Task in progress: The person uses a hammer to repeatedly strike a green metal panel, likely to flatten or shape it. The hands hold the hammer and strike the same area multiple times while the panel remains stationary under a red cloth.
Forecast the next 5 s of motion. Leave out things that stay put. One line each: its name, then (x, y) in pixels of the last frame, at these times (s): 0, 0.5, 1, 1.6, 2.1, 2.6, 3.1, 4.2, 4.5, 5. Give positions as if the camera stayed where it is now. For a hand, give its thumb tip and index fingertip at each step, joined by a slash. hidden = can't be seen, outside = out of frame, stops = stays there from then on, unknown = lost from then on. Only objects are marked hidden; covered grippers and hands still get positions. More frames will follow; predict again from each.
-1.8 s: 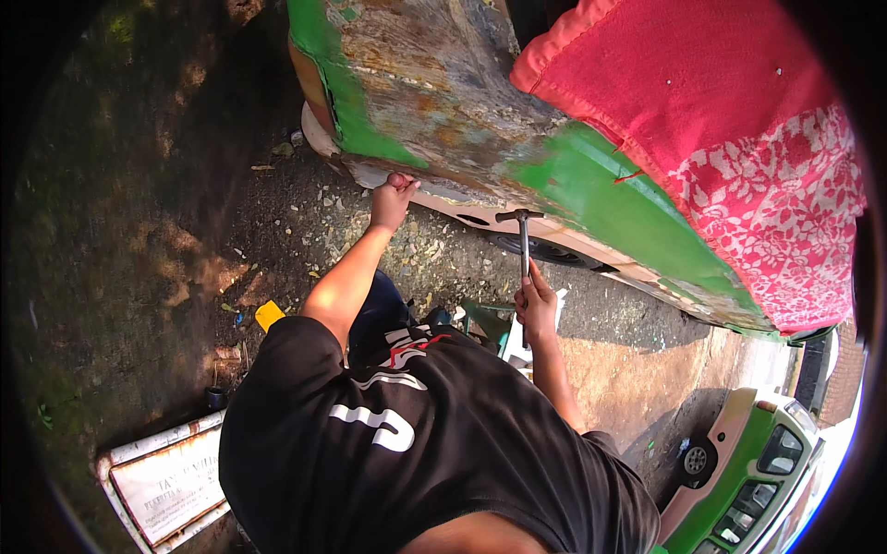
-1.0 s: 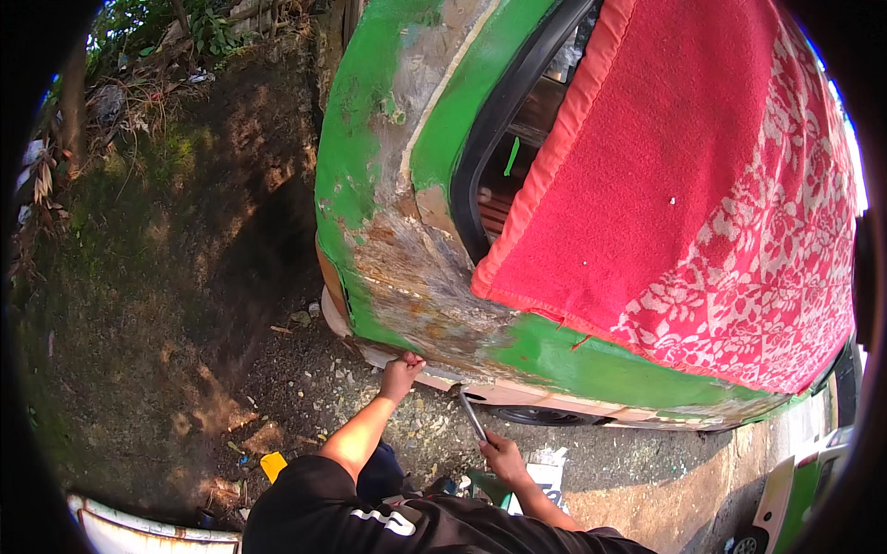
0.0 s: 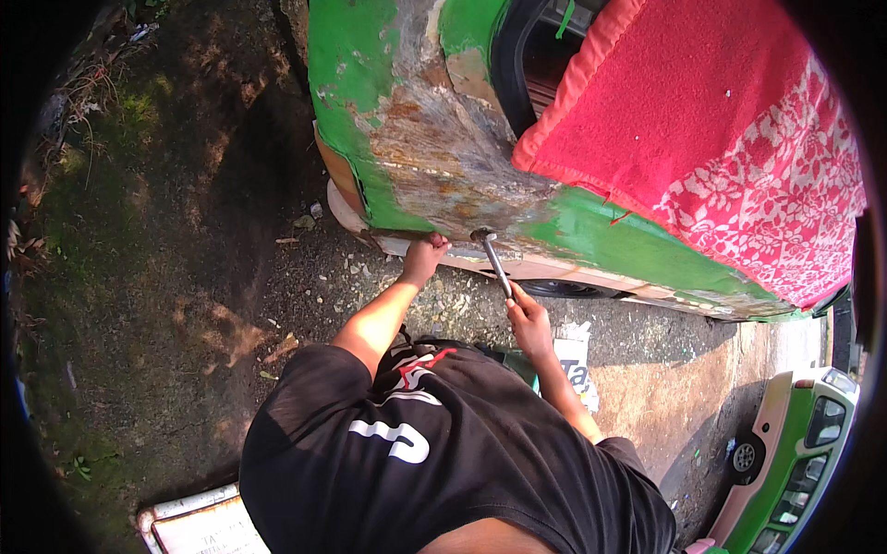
hammer with metal shaft: (496, 265) (459, 236) (463, 249) (465, 256) (481, 247) (506, 253) (514, 257) stops
small chisel with reddish-brown handle: (437, 241) (434, 239) (434, 241) (435, 240) (442, 239) (435, 258) (424, 245) (420, 247) (414, 249) (412, 249)
left hand: (450, 247)/(443, 246) (449, 244)/(443, 243) (448, 244)/(440, 244) (451, 244)/(444, 242) (453, 246)/(446, 243) (448, 258)/(446, 253) (440, 248)/(437, 246) (439, 248)/(431, 249) (434, 247)/(423, 253) (433, 246)/(423, 251)
right hand: (508, 305)/(508, 288) (491, 270)/(483, 247) (498, 275)/(485, 254) (500, 283)/(492, 263) (502, 280)/(496, 258) (527, 286)/(524, 265) (533, 290)/(531, 267) stops

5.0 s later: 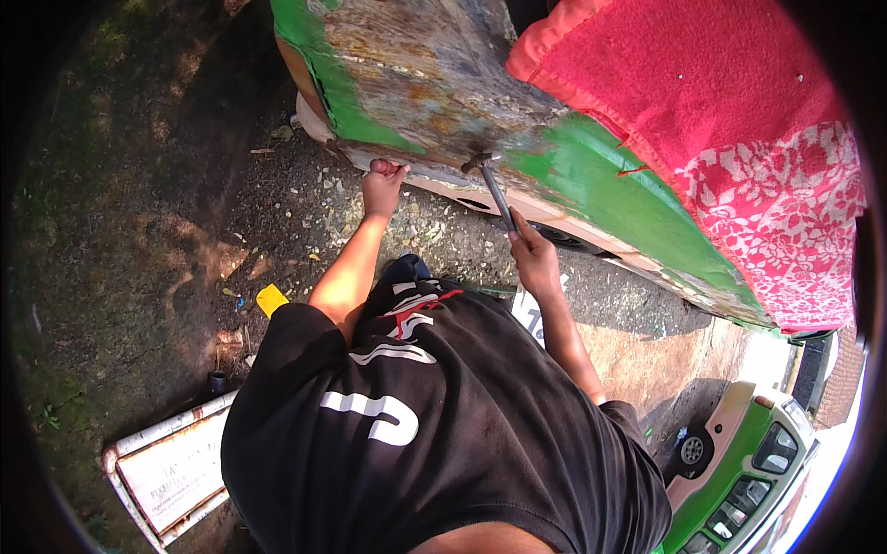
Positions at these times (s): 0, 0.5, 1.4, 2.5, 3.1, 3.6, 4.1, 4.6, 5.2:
hammer with metal shaft: (496, 194) (493, 193) (399, 164) (480, 196) (475, 199) (472, 207) (471, 208) (474, 205) (431, 174)
right hand: (512, 235)/(514, 210) (509, 234)/(512, 208) (436, 203)/(424, 173) (491, 233)/(498, 234) (487, 235)/(493, 237) (484, 239)/(487, 244) (482, 243)/(487, 244) (484, 241)/(490, 241) (448, 210)/(458, 199)

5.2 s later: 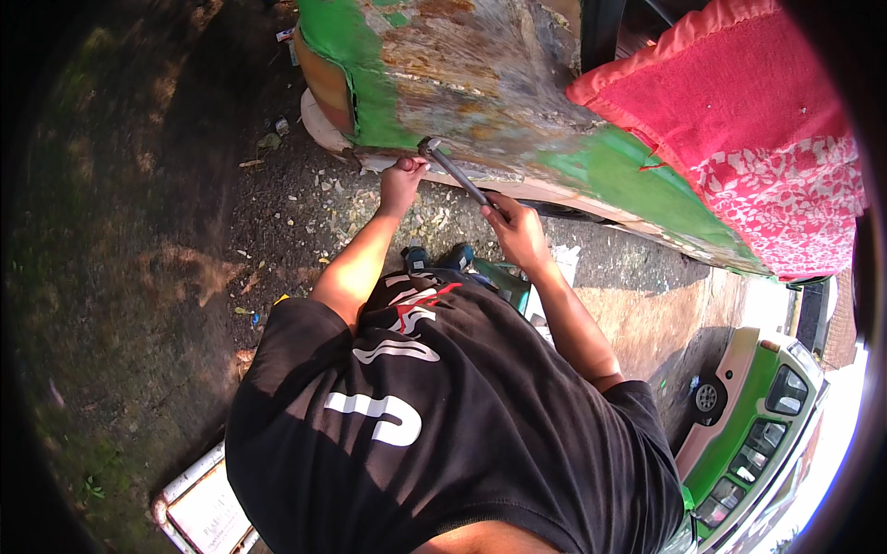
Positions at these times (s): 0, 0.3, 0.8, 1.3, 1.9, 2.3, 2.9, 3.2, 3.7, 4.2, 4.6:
hammer with metal shaft: (460, 176) (433, 178) (453, 170) (446, 176) (486, 195) (508, 191) (521, 217) (528, 220) (461, 175) (437, 157) (446, 181)
small chisel with reddish-brown handle: (409, 165) (410, 164) (413, 164) (414, 163) (413, 169) (411, 169) (397, 177) (399, 180) (407, 157) (414, 156) (416, 164)
right hand: (483, 209)/(488, 196) (463, 204)/(455, 182) (476, 202)/(471, 180) (477, 209)/(473, 184) (502, 225)/(507, 224) (520, 225)/(522, 225) (537, 249)/(535, 247) (542, 251)/(541, 251) (493, 207)/(489, 183) (474, 196)/(461, 169) (478, 207)/(466, 182)

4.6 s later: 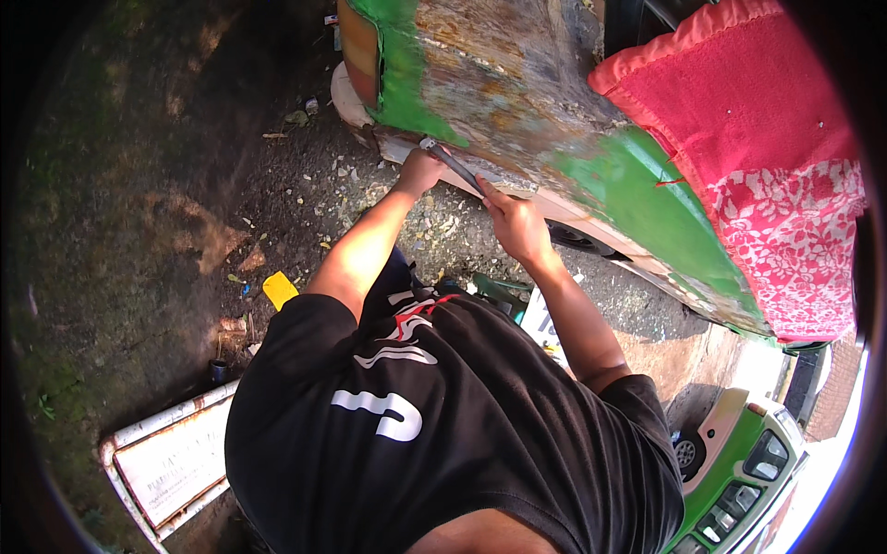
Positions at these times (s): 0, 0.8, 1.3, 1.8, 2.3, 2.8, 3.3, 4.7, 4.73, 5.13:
hammer with metal shaft: (460, 169) (493, 179) (515, 197) (527, 207) (534, 213) (528, 209) (526, 208) (510, 218) stops
small chisel with reddish-brown handle: (435, 157) (436, 175) (424, 200) (425, 182) (412, 171) (417, 169) (430, 166) (428, 178) (429, 178) (429, 162)
left hand: (448, 160)/(445, 158) (450, 179)/(451, 171) (442, 193)/(440, 185) (445, 178)/(443, 171) (435, 170)/(432, 165) (438, 168)/(434, 164) (446, 167)/(443, 163) (444, 177)/(442, 169) (445, 177)/(442, 169) (448, 166)/(441, 160)
right hand: (488, 201)/(481, 173) (510, 217)/(511, 195) (525, 237)/(530, 214) (535, 247)/(541, 224) (539, 254)/(546, 232) (537, 251)/(541, 229) (533, 248)/(538, 225) (518, 256)/(523, 243) (518, 258)/(522, 246) (520, 256)/(521, 252)

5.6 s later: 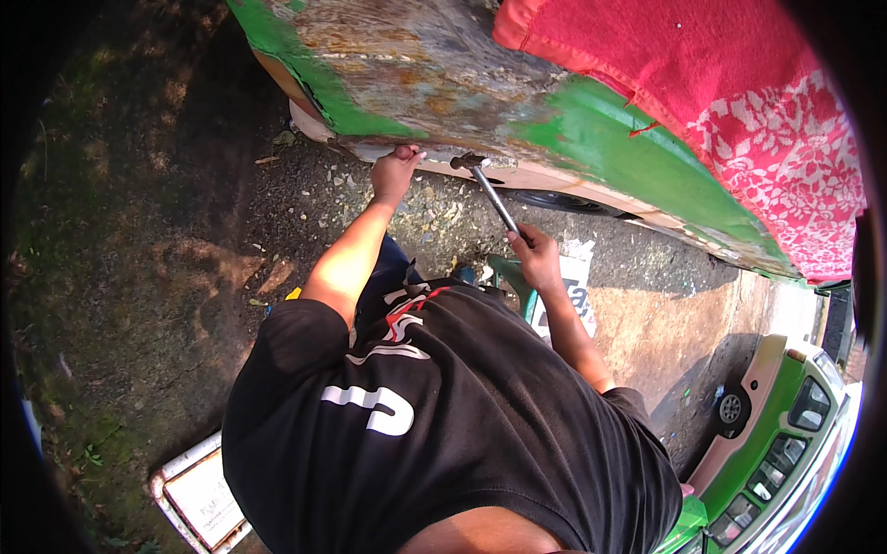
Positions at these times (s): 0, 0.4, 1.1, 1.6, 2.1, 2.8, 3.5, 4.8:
hammer with metal shaft: (496, 199) (473, 168) (468, 168) (470, 163) (465, 178) (499, 196) (506, 207) (414, 162)
small chisel with reddish-brown handle: (405, 152) (417, 148) (424, 149) (425, 147) (422, 158) (392, 173) (387, 162) hidden
left hand: (424, 154)/(415, 150) (429, 154)/(415, 156) (436, 155)/(421, 158) (435, 155)/(419, 159) (431, 164)/(416, 166) (412, 167)/(409, 161) (409, 159)/(406, 155) (419, 152)/(416, 149)
right hand: (511, 235)/(512, 236) (492, 212)/(494, 191) (487, 209)/(488, 186) (493, 208)/(494, 184) (490, 218)/(491, 193) (516, 236)/(518, 214) (519, 245)/(524, 224) (466, 200)/(439, 176)

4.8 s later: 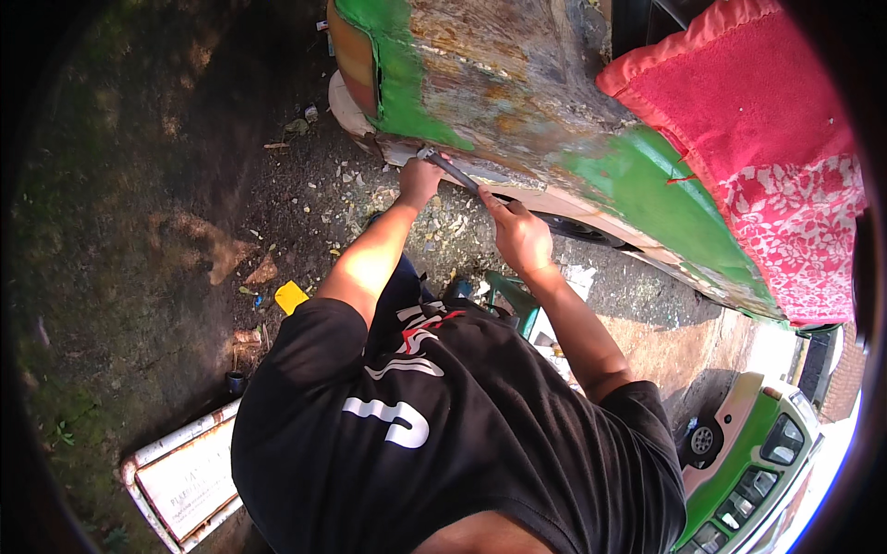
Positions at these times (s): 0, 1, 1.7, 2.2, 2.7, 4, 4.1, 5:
hammer with metal shaft: (457, 173) (508, 179) (519, 200) (519, 204) (522, 205) (491, 180) (474, 167) (506, 187)
small chisel with reddish-brown handle: hidden (439, 188) (424, 169) (424, 166) (423, 165) (427, 162) (430, 161) (421, 173)
left hand: (449, 163)/(445, 159) (453, 184)/(451, 177) (441, 170)/(439, 166) (444, 168)/(438, 165) (445, 166)/(437, 163) (445, 163)/(435, 166) (448, 163)/(437, 168) (439, 170)/(436, 167)
right hand: (502, 219)/(481, 192) (531, 226)/(531, 201) (538, 246)/(540, 221) (539, 248)/(541, 225) (540, 246)/(543, 224) (520, 223)/(516, 199) (508, 212)/(502, 185) (524, 223)/(529, 213)

